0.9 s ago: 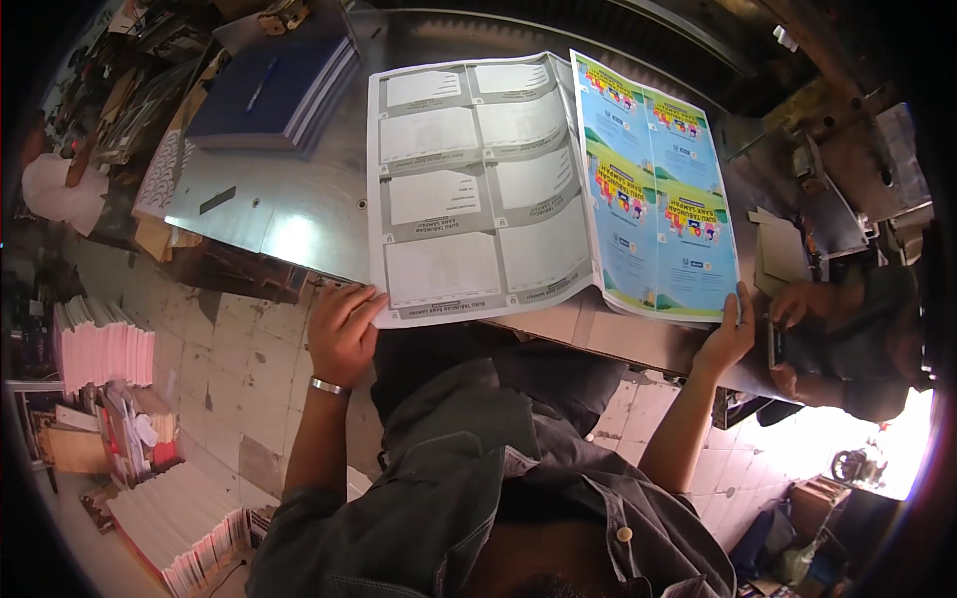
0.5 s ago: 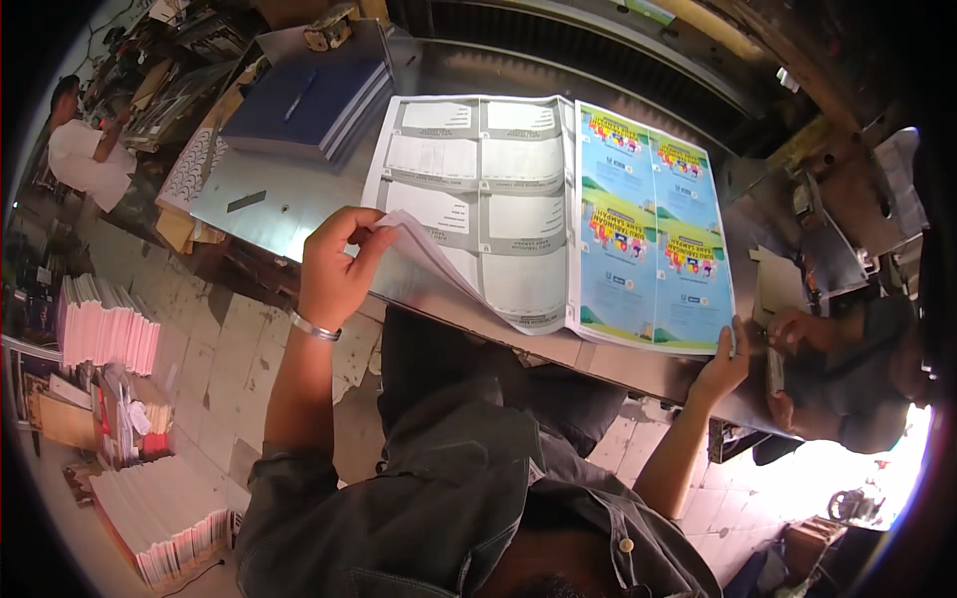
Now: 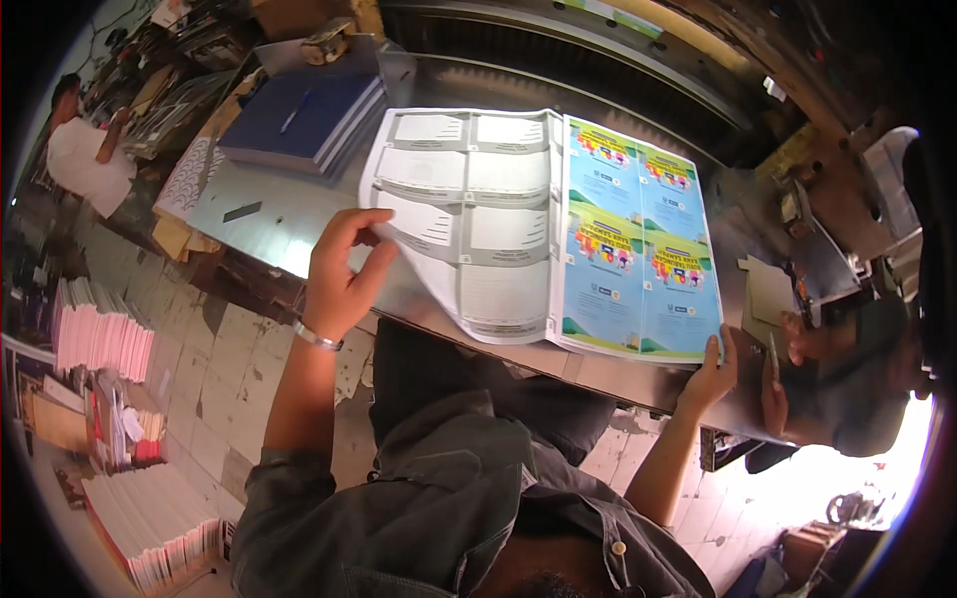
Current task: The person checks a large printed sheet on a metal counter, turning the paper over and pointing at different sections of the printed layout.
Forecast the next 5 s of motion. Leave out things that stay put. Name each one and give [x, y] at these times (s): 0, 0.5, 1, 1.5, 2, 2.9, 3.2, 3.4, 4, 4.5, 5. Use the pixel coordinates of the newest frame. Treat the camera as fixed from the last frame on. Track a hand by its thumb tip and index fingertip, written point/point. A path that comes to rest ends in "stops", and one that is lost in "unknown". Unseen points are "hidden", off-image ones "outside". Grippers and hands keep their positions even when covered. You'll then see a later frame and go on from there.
large gray-and-white printed sheets: [523, 224] [518, 225] [520, 221] [526, 211] [529, 213] [525, 209] [528, 206] [503, 202] [510, 212] [516, 220] [507, 238]
colorful blue printed cover sheet: [640, 239] [636, 242] [632, 242] [639, 243] [640, 246] [635, 244] [628, 241] [619, 228] [609, 180] [598, 158] [626, 128]
left hand: [397, 246]/[382, 212] [337, 275]/[313, 244] [346, 262]/[333, 242] [346, 225]/[341, 212] [333, 221]/[336, 213] [332, 227]/[330, 216] [355, 233]/[339, 215] [363, 237]/[344, 216] unknown
right hand: [712, 335]/[722, 323] [711, 336]/[722, 324] [706, 340]/[722, 324] [704, 346]/[725, 333] [697, 340]/[721, 327] [695, 338]/[716, 327] [693, 350]/[714, 325] [667, 357]/[674, 323] [643, 293]/[630, 249] [575, 188]/[581, 177] [601, 149]/[625, 131]

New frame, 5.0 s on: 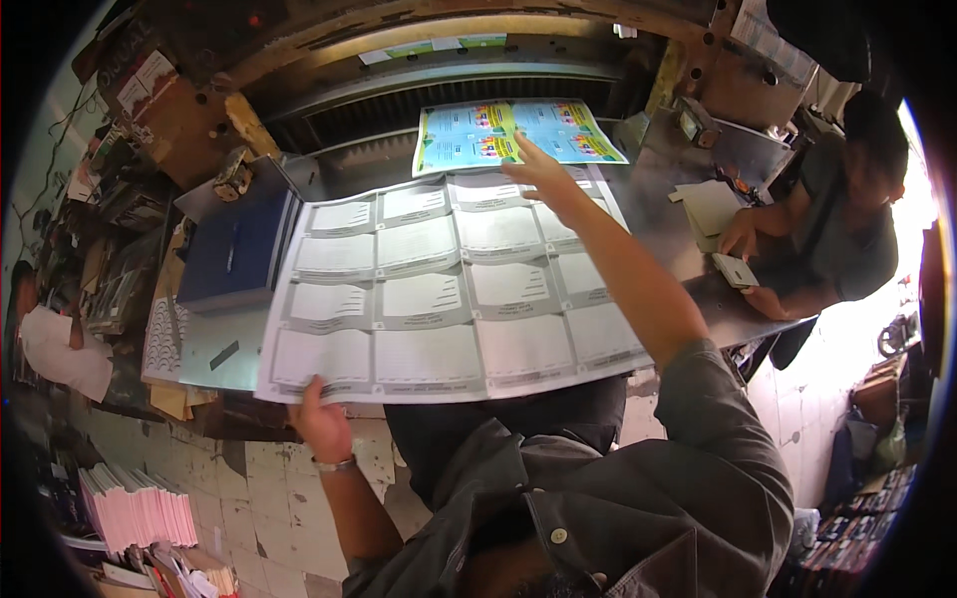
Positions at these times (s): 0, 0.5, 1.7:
large gray-and-white printed sheets: [456, 281] [433, 303] [471, 253]
left hand: [310, 377]/[297, 359] [225, 384]/[228, 359] [313, 382]/[301, 360]
right hand: [499, 165]/[516, 136] [575, 441]/[549, 387] [655, 345]/[643, 331]

